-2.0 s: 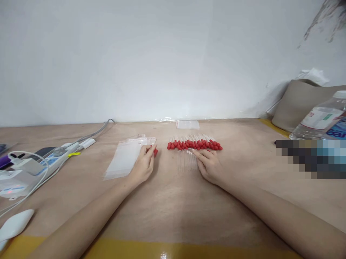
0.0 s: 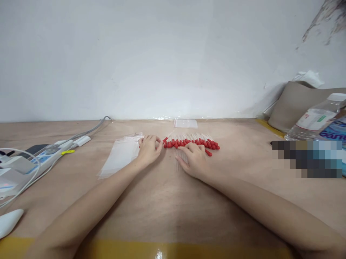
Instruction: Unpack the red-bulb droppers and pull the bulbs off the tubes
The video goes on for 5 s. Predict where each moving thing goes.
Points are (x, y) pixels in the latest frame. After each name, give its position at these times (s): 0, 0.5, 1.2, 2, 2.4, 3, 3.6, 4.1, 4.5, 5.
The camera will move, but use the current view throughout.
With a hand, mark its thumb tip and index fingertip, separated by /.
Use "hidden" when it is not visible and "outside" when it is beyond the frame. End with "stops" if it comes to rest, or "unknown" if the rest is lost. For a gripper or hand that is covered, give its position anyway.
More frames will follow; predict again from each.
red rubber bulb: (164, 140) (171, 163) (175, 171) (158, 151) (150, 142) hidden hidden hidden hidden hidden
clear dropper tube: (171, 134) (181, 164) (183, 171) (194, 154) (178, 151) hidden hidden hidden hidden hidden
red rubber bulb: hidden hidden hidden hidden hidden hidden (167, 145) (164, 155) (175, 166) (177, 168)
clear dropper tube: hidden hidden hidden hidden hidden hidden hidden (175, 149) (182, 165) (182, 168)
left hand: (161, 142)/(161, 144) (165, 165)/(166, 166) (176, 171)/(175, 172) (156, 158)/(159, 161) (151, 145)/(154, 140) (158, 152)/(157, 151) (172, 146)/(170, 145) (162, 158)/(165, 154) (169, 168)/(176, 165) (178, 166)/(178, 167)
right hand: (178, 157)/(179, 149) (184, 166)/(178, 159) (183, 171)/(181, 171) (197, 161)/(191, 156) (183, 154)/(181, 155) (165, 170)/(173, 164) (181, 175)/(176, 161) (186, 164)/(186, 144) (184, 168)/(177, 164) (183, 168)/(177, 166)

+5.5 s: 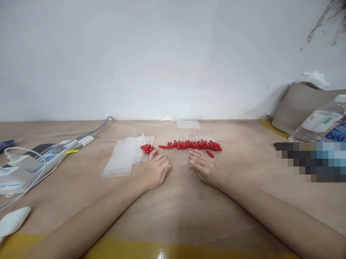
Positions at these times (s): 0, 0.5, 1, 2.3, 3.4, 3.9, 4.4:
red rubber bulb: (161, 153) (146, 139) (144, 142) hidden hidden hidden hidden
clear dropper tube: (190, 161) (184, 149) hidden hidden hidden hidden hidden
left hand: (170, 166)/(171, 169) (148, 139)/(151, 134) (149, 142)/(146, 141) (167, 150)/(167, 149) (145, 138)/(143, 140) (170, 144)/(166, 145) unknown
right hand: (193, 167)/(186, 164) (190, 154)/(184, 151) (173, 164)/(176, 161) (187, 163)/(184, 153) (161, 171)/(165, 163) (167, 168)/(171, 160) (185, 166)/(185, 162)

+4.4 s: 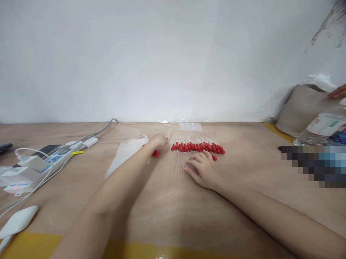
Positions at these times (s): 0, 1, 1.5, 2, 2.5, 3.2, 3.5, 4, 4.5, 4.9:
red rubber bulb: (172, 153) (175, 167) (174, 172) (155, 154) (142, 141) hidden hidden hidden hidden hidden
clear dropper tube: hidden (181, 169) (181, 173) (195, 160) hidden hidden hidden hidden hidden hidden
red rubber bulb: hidden (173, 148) (173, 148) (173, 148) (173, 148) (173, 148) (173, 147) (165, 146) (169, 165) (175, 169)
clear dropper tube: hidden hidden hidden hidden hidden hidden hidden (173, 139) (178, 166) (180, 170)
right hand: (187, 168)/(187, 164) (182, 167)/(181, 169) (183, 174)/(184, 175) (196, 162)/(193, 160) (176, 159)/(174, 157) (169, 168)/(175, 164) (185, 167)/(188, 165) (195, 162)/(195, 154) (184, 171)/(180, 164) (184, 169)/(183, 171)

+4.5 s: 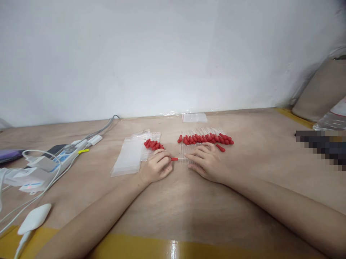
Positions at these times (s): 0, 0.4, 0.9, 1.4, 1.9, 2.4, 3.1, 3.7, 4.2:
red rubber bulb: (174, 159) (181, 163) (178, 167) (144, 132) (148, 136) hidden hidden hidden hidden
clear dropper tube: (184, 160) (186, 163) (186, 167) (191, 144) hidden hidden hidden hidden hidden
red rubber bulb: (180, 140) (180, 140) (180, 140) (180, 140) (180, 140) (180, 140) (177, 132) (179, 158) (184, 165)
clear dropper tube: hidden hidden hidden hidden hidden hidden (182, 123) (189, 160) (189, 165)
left hand: (171, 163)/(172, 164) (183, 165)/(184, 161) (177, 167)/(176, 169) (147, 132)/(149, 129) (154, 137)/(152, 138) (151, 131)/(149, 133) (176, 135)/(174, 137) (179, 161)/(179, 157) (184, 166)/(181, 166)
right hand: (190, 165)/(186, 157) (190, 162)/(189, 165) (193, 167)/(191, 167) (196, 149)/(191, 148) (183, 162)/(189, 158) (183, 164)/(185, 153) (200, 156)/(199, 150) (191, 161)/(189, 159) (191, 166)/(194, 167)

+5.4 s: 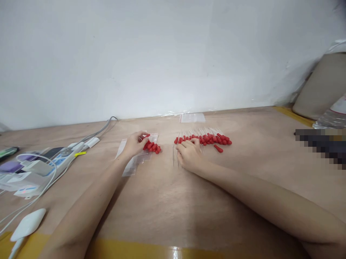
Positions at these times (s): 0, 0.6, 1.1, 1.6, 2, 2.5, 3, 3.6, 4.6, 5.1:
red rubber bulb: hidden (176, 141) (176, 141) (175, 150) (174, 161) (179, 165) (178, 172) (143, 133) hidden hidden
clear dropper tube: hidden hidden hidden hidden (186, 160) (185, 166) (186, 172) (179, 147) hidden hidden
red rubber bulb: hidden hidden hidden (165, 138) (165, 138) (165, 138) (165, 138) (165, 138) (165, 134) (175, 158)
clear dropper tube: hidden hidden hidden hidden (172, 132) (172, 132) (172, 132) (172, 132) (182, 148) (187, 157)
left hand: (148, 138)/(148, 135) (144, 135)/(144, 141) (164, 136)/(162, 137) unknown
right hand: (180, 151)/(178, 152) (171, 163)/(178, 156) (198, 159)/(199, 158) (199, 159)/(198, 158) (192, 162)/(189, 149) (189, 165)/(189, 168) (196, 171)/(191, 170) (181, 150)/(181, 151) (181, 158)/(186, 160) (189, 160)/(187, 147)

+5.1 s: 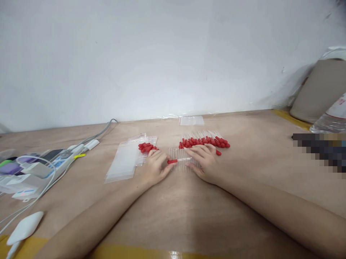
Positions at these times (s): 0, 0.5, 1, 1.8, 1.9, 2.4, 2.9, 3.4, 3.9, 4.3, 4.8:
red rubber bulb: (172, 161) (178, 166) (176, 170) (143, 136) (143, 138) (143, 141) hidden hidden hidden hidden hidden
clear dropper tube: (184, 160) (184, 165) (184, 169) (177, 151) (176, 154) hidden hidden hidden hidden hidden hidden
red rubber bulb: hidden hidden hidden hidden hidden (181, 145) (181, 145) (181, 141) (199, 170) (193, 171) (187, 173)
clear dropper tube: hidden hidden hidden hidden hidden hidden hidden hidden (198, 154) (195, 165) (192, 172)
left hand: (174, 162)/(170, 162) (182, 166)/(181, 165) (178, 170)/(176, 170) (147, 137)/(149, 132) (148, 139)/(149, 136) (153, 139)/(149, 140) (174, 142)/(172, 143) (182, 140)/(180, 146) (198, 172)/(195, 170) (192, 169)/(193, 163) (187, 173)/(185, 173)
right hand: (187, 163)/(185, 150) (188, 164)/(190, 167) (192, 169)/(191, 168) (178, 156)/(178, 158) (175, 159)/(177, 161) (167, 168)/(175, 164) (208, 154)/(209, 156) (212, 155)/(212, 159) (195, 160)/(195, 168) (200, 166)/(197, 167) (197, 172)/(197, 172)

